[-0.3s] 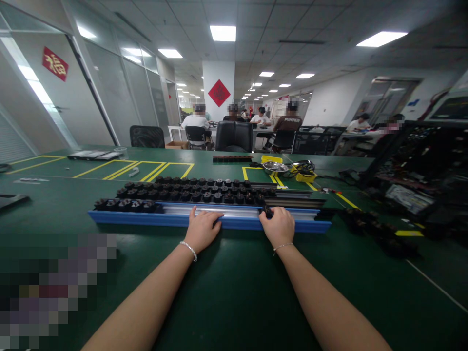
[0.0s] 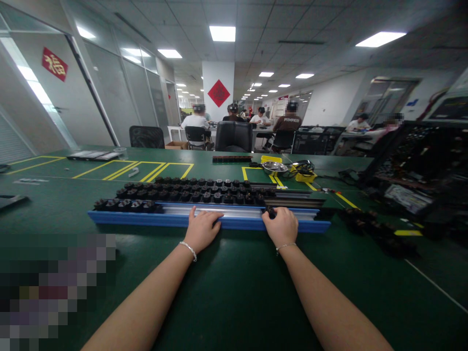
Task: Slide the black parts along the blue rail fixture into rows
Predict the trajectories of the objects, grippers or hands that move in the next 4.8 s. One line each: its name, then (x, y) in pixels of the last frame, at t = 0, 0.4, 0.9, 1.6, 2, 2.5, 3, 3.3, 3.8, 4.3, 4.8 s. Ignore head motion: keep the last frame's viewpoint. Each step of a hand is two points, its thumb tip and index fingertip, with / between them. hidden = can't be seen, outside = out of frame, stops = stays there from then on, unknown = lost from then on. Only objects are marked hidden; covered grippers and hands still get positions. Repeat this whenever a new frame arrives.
small black plastic part: (271, 212) (274, 213) (278, 213) (284, 213) (287, 212) (291, 212) (296, 212) (299, 213) (300, 213) (303, 213) (306, 213)
right hand: (268, 212)/(272, 212) (271, 213)/(274, 212) (275, 212)/(279, 212) (280, 213)/(284, 213) (284, 213)/(287, 214) (287, 213)/(291, 214) (291, 213)/(295, 214) (295, 213)/(298, 214) (295, 213)/(300, 214) (298, 213)/(302, 213) (302, 213)/(306, 213)

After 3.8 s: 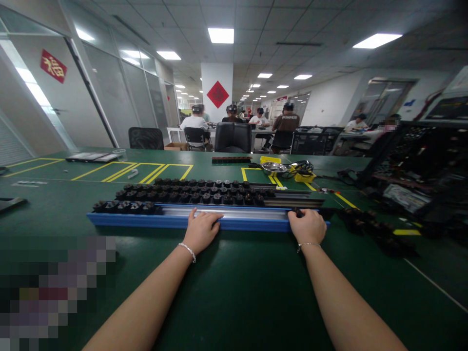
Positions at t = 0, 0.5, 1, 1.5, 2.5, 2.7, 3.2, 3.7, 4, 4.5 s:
small black plastic part: (299, 214) (302, 213) (306, 213) (308, 214) (317, 214) (318, 215) (325, 216) (330, 216) (338, 217) (359, 226)
right hand: (295, 213)/(299, 214) (297, 213)/(301, 214) (301, 213)/(305, 214) (303, 213)/(307, 214) (310, 214)/(315, 213) (311, 213)/(315, 213) (318, 214)/(322, 214) (322, 215)/(327, 214) (330, 217)/(333, 215) (348, 225)/(357, 226)

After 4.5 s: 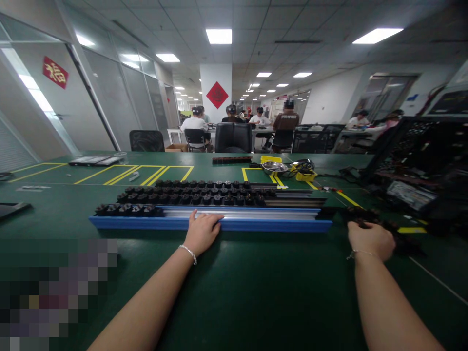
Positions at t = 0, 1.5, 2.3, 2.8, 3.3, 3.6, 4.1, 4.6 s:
left hand: (219, 223)/(224, 218) (157, 209)/(146, 208) (159, 209)/(152, 207) (160, 209)/(153, 207) (164, 209)/(158, 207) (167, 209)/(161, 208) (170, 209)/(164, 208) (172, 209)/(166, 208)
right hand: (351, 224)/(360, 225) (288, 222)/(287, 219) stops

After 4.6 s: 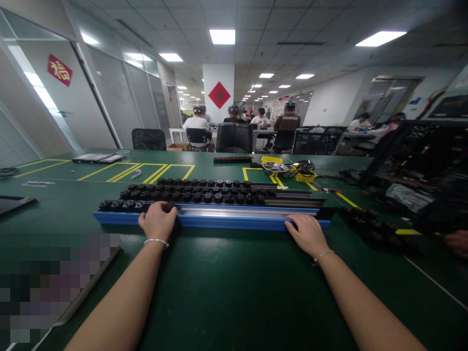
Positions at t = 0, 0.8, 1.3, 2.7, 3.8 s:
small black plastic part: (168, 208) (173, 208) (175, 208) (181, 208) (187, 208)
left hand: (173, 207)/(168, 205) (178, 207)/(172, 206) (181, 207)/(175, 206) (186, 208)/(181, 206) (192, 209)/(186, 206)

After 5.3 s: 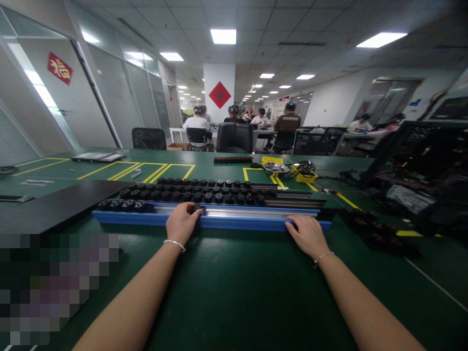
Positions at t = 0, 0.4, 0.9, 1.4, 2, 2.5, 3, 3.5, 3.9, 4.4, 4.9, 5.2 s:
small black plastic part: (193, 209) (194, 209) (198, 209) (199, 209) (201, 209) (202, 209) (205, 210) (210, 210) (214, 210) (216, 209) (219, 208) (220, 208)
left hand: (200, 209)/(194, 206) (201, 209)/(195, 206) (204, 210)/(198, 207) (205, 209)/(199, 207) (206, 210)/(201, 206) (206, 210)/(201, 206) (208, 211)/(205, 206) (210, 212)/(208, 208) (210, 213)/(211, 208) (208, 213)/(212, 207) (209, 214)/(214, 208) (210, 215)/(216, 209)
right hand: (287, 222)/(287, 221) (287, 222)/(286, 220) (287, 222)/(286, 221) (287, 222)/(286, 221) (287, 223)/(287, 221) (287, 222)/(286, 221) (286, 222)/(285, 220) (270, 224)/(268, 217) (233, 221)/(233, 210) (216, 217)/(220, 206) (218, 214)/(221, 205) (219, 213)/(223, 205)

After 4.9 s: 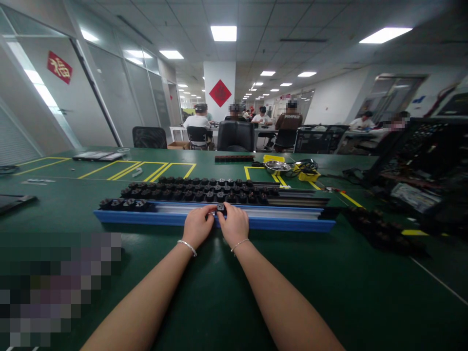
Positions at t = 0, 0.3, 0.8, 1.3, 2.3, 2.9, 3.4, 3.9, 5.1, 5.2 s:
small black plastic part: (221, 207) (222, 207) (224, 207) (226, 208) (231, 208) (235, 209) (238, 209) stops
right hand: (220, 213)/(223, 204) (222, 212)/(225, 204) (223, 211)/(226, 205) (225, 212)/(227, 206) (231, 212)/(233, 206) (234, 212)/(236, 207) (237, 212)/(239, 207) (239, 212)/(240, 207) stops

